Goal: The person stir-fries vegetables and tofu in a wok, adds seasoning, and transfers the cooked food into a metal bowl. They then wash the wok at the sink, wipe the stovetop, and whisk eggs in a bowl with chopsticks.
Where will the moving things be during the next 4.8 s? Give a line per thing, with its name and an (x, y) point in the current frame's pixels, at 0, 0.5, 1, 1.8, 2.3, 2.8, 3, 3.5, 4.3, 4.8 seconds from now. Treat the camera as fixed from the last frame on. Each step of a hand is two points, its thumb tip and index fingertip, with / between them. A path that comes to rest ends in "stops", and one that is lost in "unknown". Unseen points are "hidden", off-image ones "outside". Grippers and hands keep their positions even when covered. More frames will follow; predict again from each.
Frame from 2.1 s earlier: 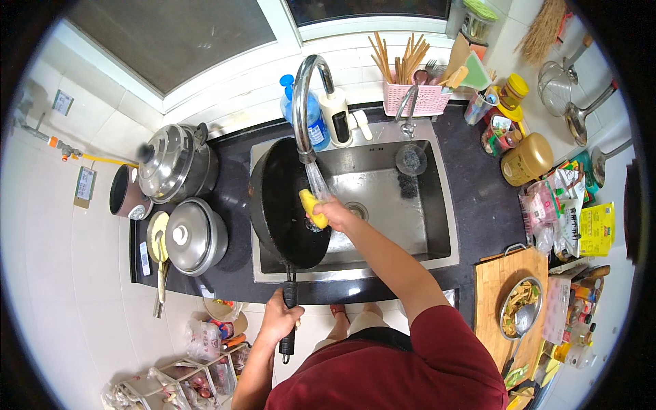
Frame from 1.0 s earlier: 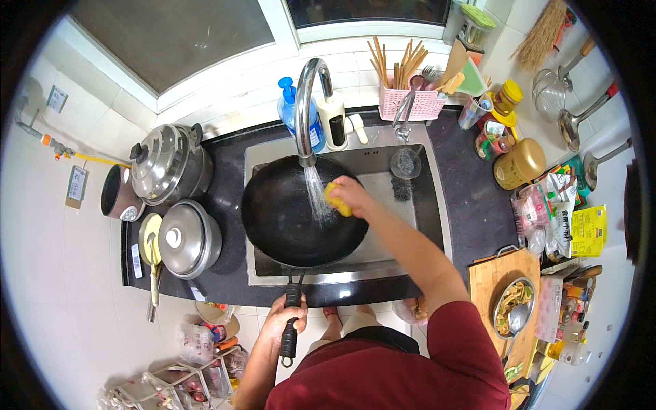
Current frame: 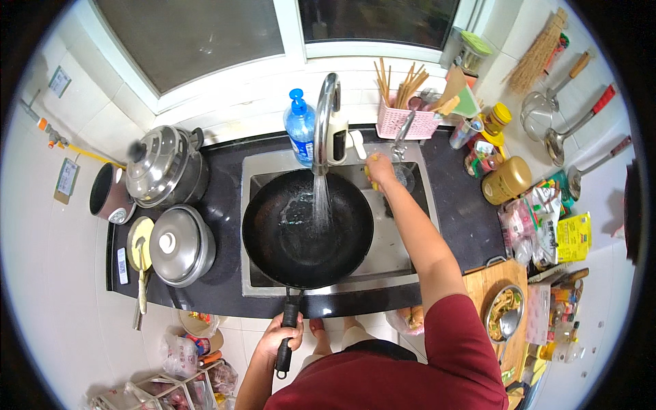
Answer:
black wok: (308, 229) (289, 223) (268, 213) (268, 221) (258, 230) (258, 301) (317, 362) outside hidden hidden
yellow sponge: (371, 172) (364, 159) hidden hidden hidden (406, 185) (406, 185) (406, 185) hidden hidden
left hand: (296, 332)/(301, 320) (295, 330)/(289, 319) (281, 324)/(269, 317) (282, 331)/(269, 322) (276, 337)/(262, 326) (242, 364)/(244, 352) (257, 388)/(265, 377) outside outside outside
right hand: (364, 158)/(366, 160) (359, 144)/(357, 148) (361, 187)/(368, 194) (395, 161)/(400, 168) (378, 177)/(385, 156) (421, 268)/(411, 262) (443, 356)/(432, 352) outside outside outside

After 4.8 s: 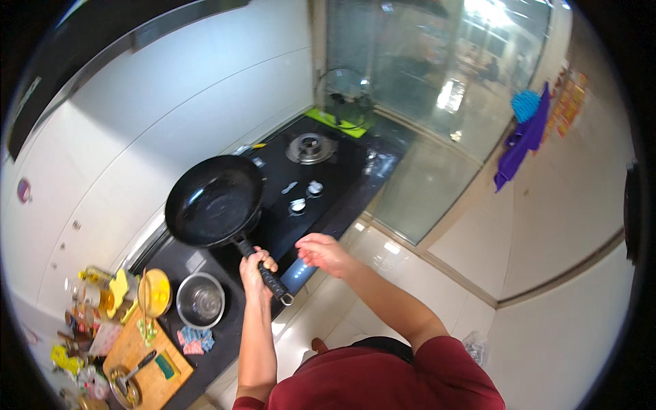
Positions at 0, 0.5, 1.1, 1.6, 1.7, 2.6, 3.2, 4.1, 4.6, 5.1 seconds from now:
purple towel: (523, 141) (523, 141) (523, 141) (520, 131) (519, 123) (523, 128) (525, 122) (533, 126) (522, 121) (528, 125)
left hand: (261, 252)/(257, 249) (239, 240)/(259, 240) (352, 233)/(361, 238) (465, 197)/(463, 195) (487, 184)/(481, 178) (536, 173)/(533, 155) (519, 144)/(518, 143) (521, 140)/(516, 135) (512, 139)/(500, 130) (537, 161)/(525, 142)
right hand: (302, 244)/(299, 246) (350, 229)/(347, 232) (429, 206)/(428, 204) (515, 159)/(521, 158) (513, 156)/(515, 154) (514, 153)/(513, 152) (556, 182)/(546, 178) (540, 149)/(535, 129) (548, 164)/(530, 156) (521, 153)/(511, 144)

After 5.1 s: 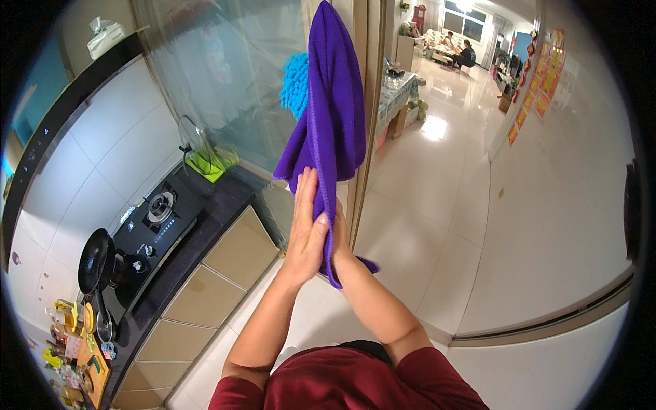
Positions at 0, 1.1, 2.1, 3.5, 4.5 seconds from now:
purple towel: (328, 128) (349, 125) (343, 169) stops
left hand: (327, 216)/(312, 173) (324, 211)/(326, 195) (173, 397)/(181, 390) (132, 346)/(138, 341) (128, 359)/(133, 356)
right hand: (321, 193)/(309, 177) (333, 204)/(327, 189) (210, 307)/(214, 289) (114, 297)/(115, 291) (131, 351)/(134, 348)

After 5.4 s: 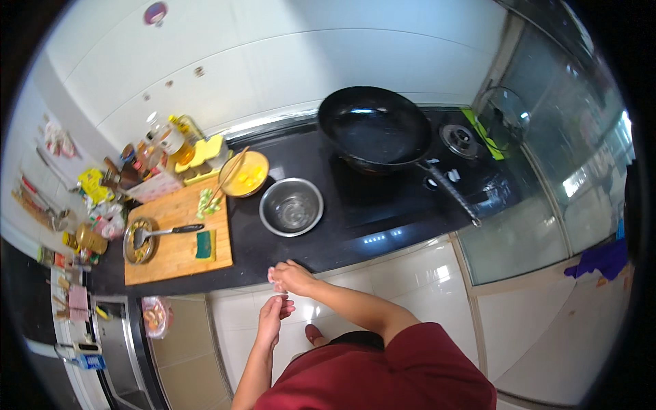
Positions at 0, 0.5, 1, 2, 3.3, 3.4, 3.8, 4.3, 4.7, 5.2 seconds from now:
pink and blue dishcloth: (277, 279) (469, 202) (395, 214) (318, 250) stops
empty steel bowl: (291, 207) (291, 207) (291, 207) (291, 203) (166, 208) stops
yellow bowl of eggs: (244, 173) (244, 173) (244, 173) (244, 173) (244, 173) (244, 173) (244, 173) (245, 174) (248, 183) (261, 220)
pair of wooden chopsticks: (229, 176) (229, 176) (229, 176) (229, 176) (229, 176) (229, 176) (232, 173) (273, 172) (279, 184) (303, 220)
left hand: (278, 298)/(288, 297) (372, 268)/(377, 271) (354, 277)/(360, 277) (254, 267)/(262, 267) (197, 270)/(203, 270) (199, 265)/(206, 265) (233, 240)/(240, 240) (250, 198)/(251, 200) (248, 208)/(248, 200) (254, 239)/(256, 232)
right hand: (277, 286)/(274, 279) (474, 203)/(475, 198) (402, 216)/(397, 205) (320, 216)/(323, 217) (187, 216)/(190, 217) (191, 215)/(192, 213) (233, 186)/(232, 185) (268, 173)/(267, 171) (286, 181)/(282, 179) (315, 204)/(315, 210)

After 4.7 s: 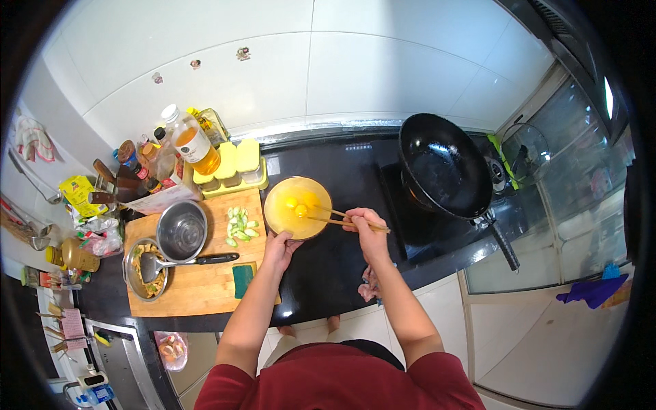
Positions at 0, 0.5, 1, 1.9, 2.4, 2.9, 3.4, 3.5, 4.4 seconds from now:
yellow bowl of eggs: (298, 208) (318, 255) (318, 255) (318, 255) (318, 255) (318, 255) (317, 254) (318, 256) (317, 249)
pair of wooden chopsticks: (348, 219) (369, 258) (372, 251) (358, 254) (349, 254) (356, 255) (370, 261) (374, 261) (365, 248)
green and yellow scouring sponge: (244, 280) (244, 280) (244, 280) (193, 271) (133, 221) (133, 231) stops
left hand: (291, 233)/(287, 220) (301, 271)/(300, 261) (287, 288)/(278, 281) (202, 287)/(189, 285) (131, 236)/(131, 228) (225, 267)/(221, 256) (295, 277)/(297, 270) (296, 278)/(299, 267) (295, 271)/(296, 255)
right hand: (355, 216)/(350, 213) (383, 242)/(380, 247) (383, 241)/(379, 247) (382, 235)/(379, 240) (376, 248)/(371, 248) (379, 251)/(373, 252) (384, 247)/(378, 248) (380, 252)/(375, 252) (371, 244)/(365, 244)

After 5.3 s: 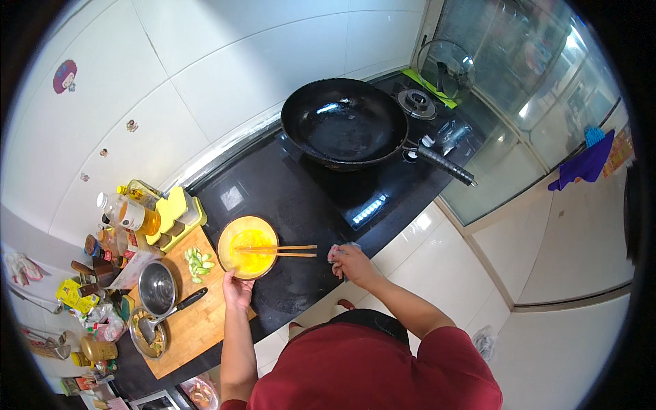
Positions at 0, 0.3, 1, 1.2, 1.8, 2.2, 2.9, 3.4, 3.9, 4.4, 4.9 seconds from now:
pink and blue dishcloth: (341, 258) (387, 209) (313, 180) (344, 205) (371, 278) (409, 273) (427, 135) (377, 141) (401, 170) (408, 140) (443, 128)
left hand: (234, 269)/(240, 262) (233, 284)/(238, 281) (263, 302)/(265, 298) (292, 296)/(293, 291) (376, 279)/(372, 270) (414, 276)/(401, 268) (430, 231)/(425, 233) (425, 242)/(422, 246) (425, 237)/(421, 241) (425, 235)/(422, 238) (428, 224)/(425, 229)
right hand: (341, 263)/(335, 258) (393, 211)/(388, 199) (309, 191)/(310, 182) (342, 214)/(342, 204) (381, 271)/(375, 273) (416, 269)/(408, 267) (431, 133)/(428, 128) (379, 138)/(376, 140) (401, 181)/(396, 179) (411, 143)/(408, 140) (450, 129)/(446, 125)

